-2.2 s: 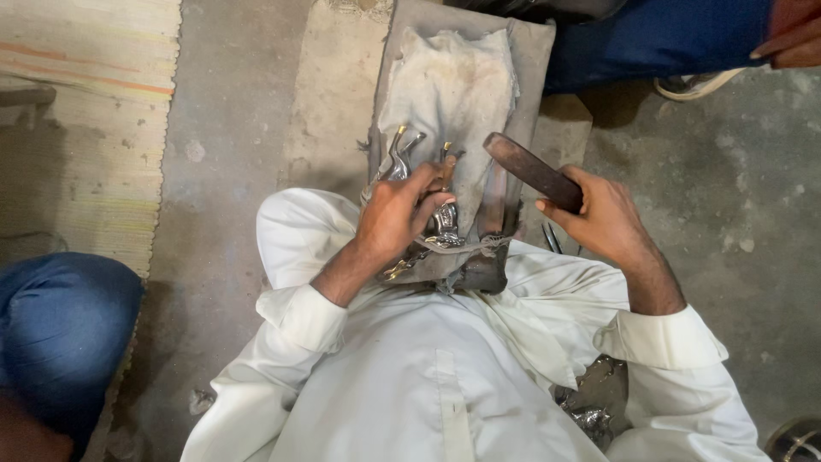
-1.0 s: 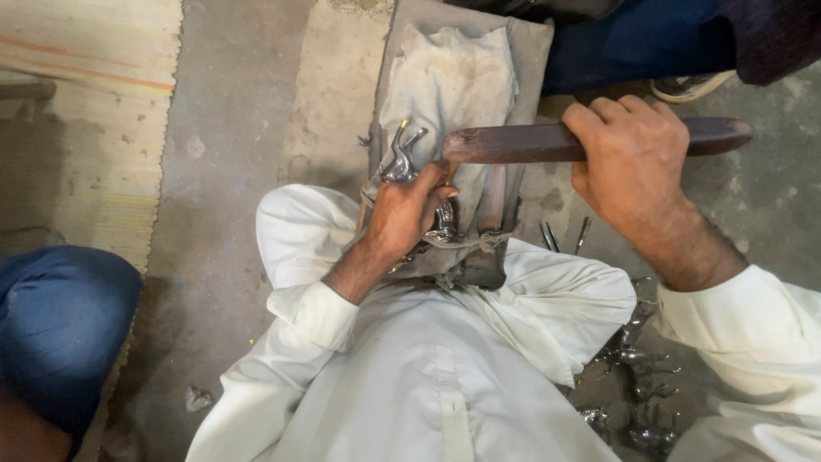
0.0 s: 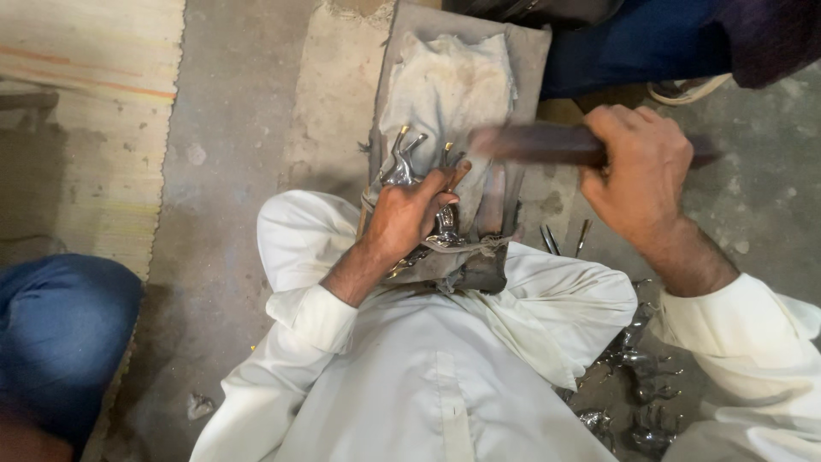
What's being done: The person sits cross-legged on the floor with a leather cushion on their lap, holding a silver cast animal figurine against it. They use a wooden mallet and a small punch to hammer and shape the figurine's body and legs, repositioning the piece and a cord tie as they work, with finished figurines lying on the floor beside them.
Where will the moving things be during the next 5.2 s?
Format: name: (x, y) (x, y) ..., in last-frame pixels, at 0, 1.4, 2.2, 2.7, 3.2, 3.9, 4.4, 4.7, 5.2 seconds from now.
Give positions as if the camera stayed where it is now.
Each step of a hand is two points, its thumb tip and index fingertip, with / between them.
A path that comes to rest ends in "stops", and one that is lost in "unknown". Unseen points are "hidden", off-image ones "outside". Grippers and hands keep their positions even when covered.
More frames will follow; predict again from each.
dark wooden mallet stick: (597, 146) (619, 118) (571, 167) (531, 263) (574, 200) (582, 181) (590, 191) (593, 200) (586, 182)
small brown punch: (455, 177) (445, 171) (389, 144) (441, 145) (474, 159) (478, 164) (477, 164) (473, 155) (478, 170)
left hand: (454, 196)/(446, 182) (449, 190)/(444, 167) (415, 167)/(403, 148) (445, 182)/(445, 155) (463, 187)/(472, 160) (461, 191)/(475, 164) (463, 194)/(476, 163) (462, 186)/(472, 158) (463, 199)/(469, 173)
right hand: (590, 157)/(593, 138) (587, 133)/(617, 127) (552, 194)/(563, 158) (518, 252)/(507, 244) (545, 208)/(559, 193) (570, 200)/(582, 166) (578, 203)/(589, 169) (574, 211)/(574, 180) (569, 197)/(583, 167)

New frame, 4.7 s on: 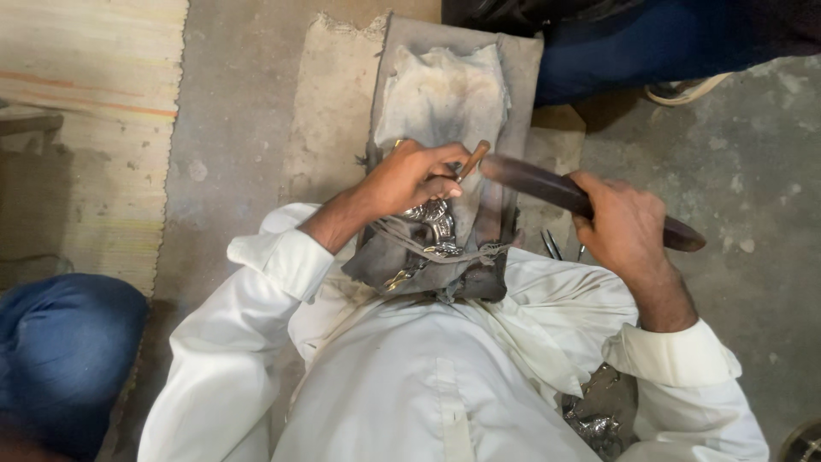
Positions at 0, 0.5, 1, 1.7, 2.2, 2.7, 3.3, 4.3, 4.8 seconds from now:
dark wooden mallet stick: (594, 203) (587, 185) (596, 176) (592, 204) (589, 206) (586, 212) (609, 211) (580, 225) (583, 226)
small brown punch: (472, 162) (478, 176) (478, 178) (474, 173) (480, 191) (484, 193) (485, 195) (481, 204) (482, 204)
left hand: (462, 192)/(471, 164) (463, 205)/(469, 179) (463, 206)/(472, 178) (461, 203)/(469, 176) (465, 213)/(474, 189) (465, 216)/(473, 193) (466, 215)/(477, 193) (458, 219)/(472, 201) (458, 217)/(472, 201)
right hand: (576, 214)/(574, 183) (570, 200)/(583, 169) (570, 202)/(588, 178) (578, 218)/(580, 187) (571, 214)/(587, 194) (575, 218)/(587, 197) (578, 225)/(589, 202) (575, 232)/(581, 207) (578, 233)/(589, 213)

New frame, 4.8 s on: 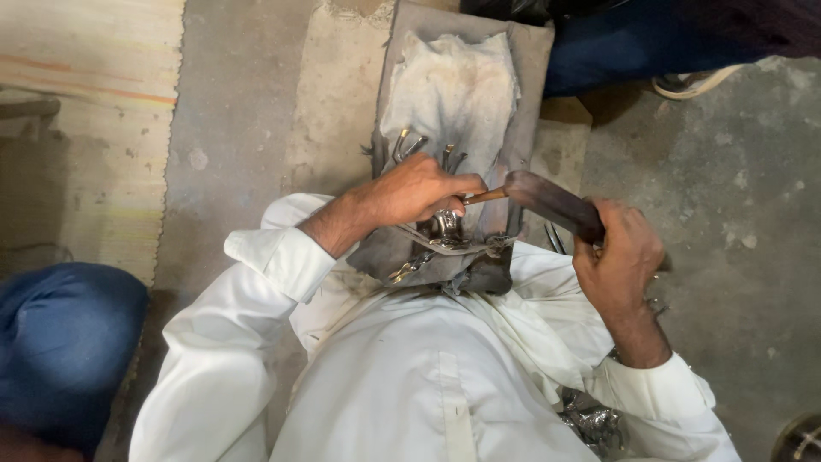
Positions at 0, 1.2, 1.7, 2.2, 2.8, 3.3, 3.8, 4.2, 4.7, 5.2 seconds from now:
dark wooden mallet stick: (586, 219) (566, 223) (543, 177) (564, 116) (577, 117) (596, 122) (589, 130) (585, 123) (591, 112) (549, 202)
small brown punch: (485, 196) (442, 151) (435, 157) (433, 156) (440, 156) (440, 160) (446, 163) (450, 162) (453, 163) (397, 143)
left hand: (460, 209)/(475, 193) (450, 182)/(441, 155) (447, 182)/(429, 166) (445, 180)/(426, 165) (449, 182)/(433, 161) (449, 184)/(435, 166) (449, 187)/(438, 164) (453, 185)/(440, 165) (455, 186)/(444, 163) (420, 172)/(408, 154)
right hand: (581, 226)/(593, 206) (546, 241)/(559, 225) (528, 199)/(548, 179) (547, 138)/(534, 98) (559, 135)/(554, 104) (577, 136)/(559, 107) (584, 151)/(566, 116) (578, 142)/(575, 113) (581, 146)/(581, 113) (523, 224)/(526, 204)

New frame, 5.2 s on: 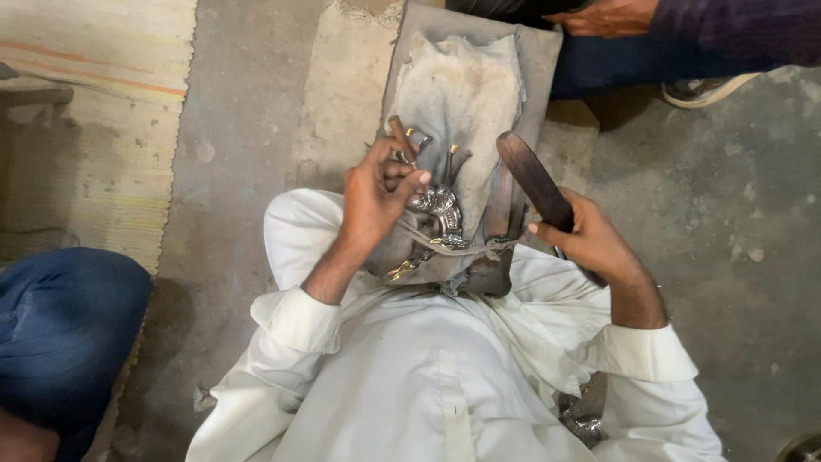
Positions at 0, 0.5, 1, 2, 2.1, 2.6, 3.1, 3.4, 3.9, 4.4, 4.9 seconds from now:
dark wooden mallet stick: (554, 208) (550, 173) (554, 119) (576, 108) (581, 116) (562, 110) (555, 81) (534, 76) (537, 66) (535, 63) (540, 68)
small brown punch: (404, 142) (439, 147) (441, 150) (446, 143) (447, 143) (421, 154) (418, 153) (421, 152) (425, 150) (428, 151) (432, 153)
left hand: (426, 173)/(414, 155) (452, 172)/(431, 155) (452, 171)/(433, 155) (456, 169)/(438, 149) (456, 170)/(442, 150) (444, 177)/(426, 167) (444, 171)/(422, 164) (446, 174)/(424, 166) stops
right hand: (527, 229)/(530, 208) (532, 196)/(549, 168) (544, 136)/(523, 98) (561, 126)/(557, 84) (568, 133)/(557, 94) (553, 132)/(540, 96) (529, 91)/(504, 71) (528, 96)/(500, 68) (529, 94)/(513, 56) (528, 97)/(515, 55) (537, 104)/(516, 64)

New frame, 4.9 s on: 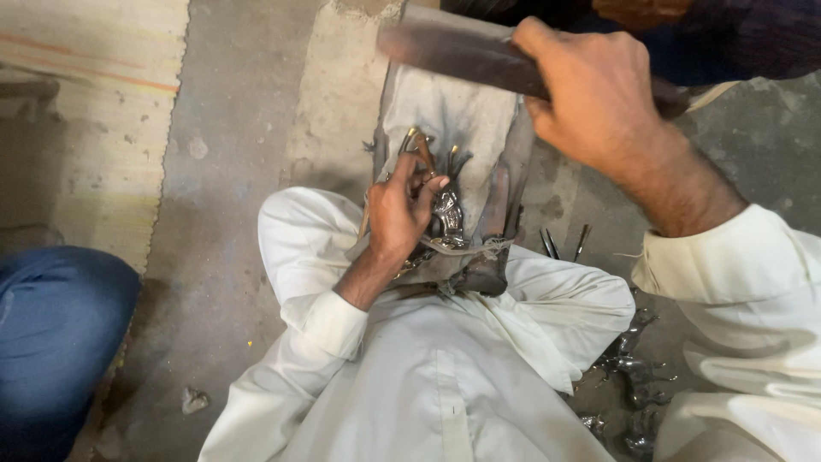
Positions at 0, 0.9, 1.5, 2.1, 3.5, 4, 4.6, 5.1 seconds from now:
dark wooden mallet stick: (534, 71) (538, 74) (572, 92) (543, 67) (559, 106) (567, 98) (566, 114) (585, 131)
small brown punch: (426, 154) (427, 153) (429, 155) (432, 157) (430, 165) (434, 163) (437, 169) (436, 174)
left hand: (444, 177)/(423, 167) (444, 179)/(424, 168) (446, 178)/(427, 167) (447, 183)/(429, 170) (445, 189)/(428, 172) stops
right hand: (531, 106)/(511, 66) (540, 111)/(519, 70) (549, 112)/(530, 76) (541, 111)/(536, 70) (545, 121)/(533, 91) (554, 118)/(549, 78) (554, 143)/(547, 104) (561, 143)/(551, 113)

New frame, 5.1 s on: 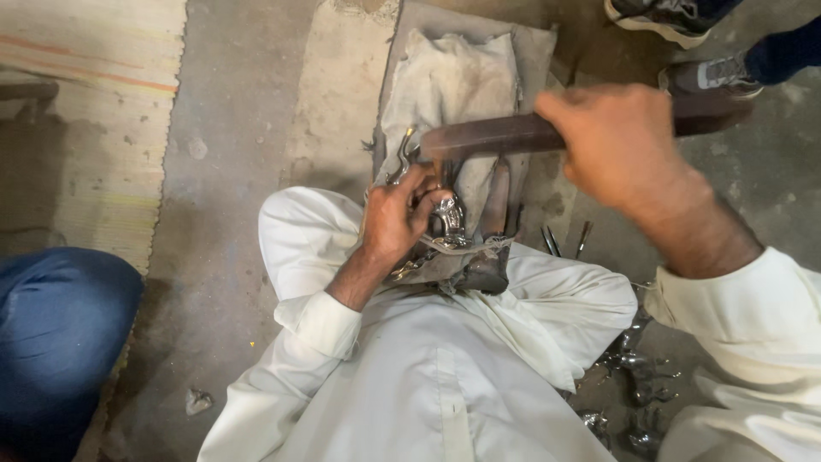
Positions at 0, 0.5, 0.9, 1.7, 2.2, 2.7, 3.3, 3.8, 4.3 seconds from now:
dark wooden mallet stick: (586, 127) (581, 130) (557, 160) (581, 127) (590, 132) (579, 126) (599, 160) (540, 277) (492, 309)
small brown punch: (437, 172) (439, 171) (413, 154) (430, 161) (441, 161) (445, 165) (447, 174) (336, 167) (379, 194)
grey cloth cord tie: (446, 249) (446, 249) (446, 249) (446, 249) (446, 249) (446, 249) (446, 249) (446, 249) (433, 238)
left hand: (448, 193)/(434, 171) (448, 194)/(437, 172) (433, 177)/(419, 163) (444, 181)/(425, 165) (446, 185)/(435, 161) (447, 189)/(436, 168) (444, 198)/(443, 173) (364, 191)/(351, 170) (393, 213)/(386, 190)
right hand: (563, 139)/(552, 109) (573, 149)/(559, 119) (551, 183)/(557, 159) (555, 134)/(546, 109) (576, 141)/(568, 118) (575, 156)/(572, 126) (582, 166)/(575, 144) (511, 270)/(517, 260) (473, 252)/(479, 238)

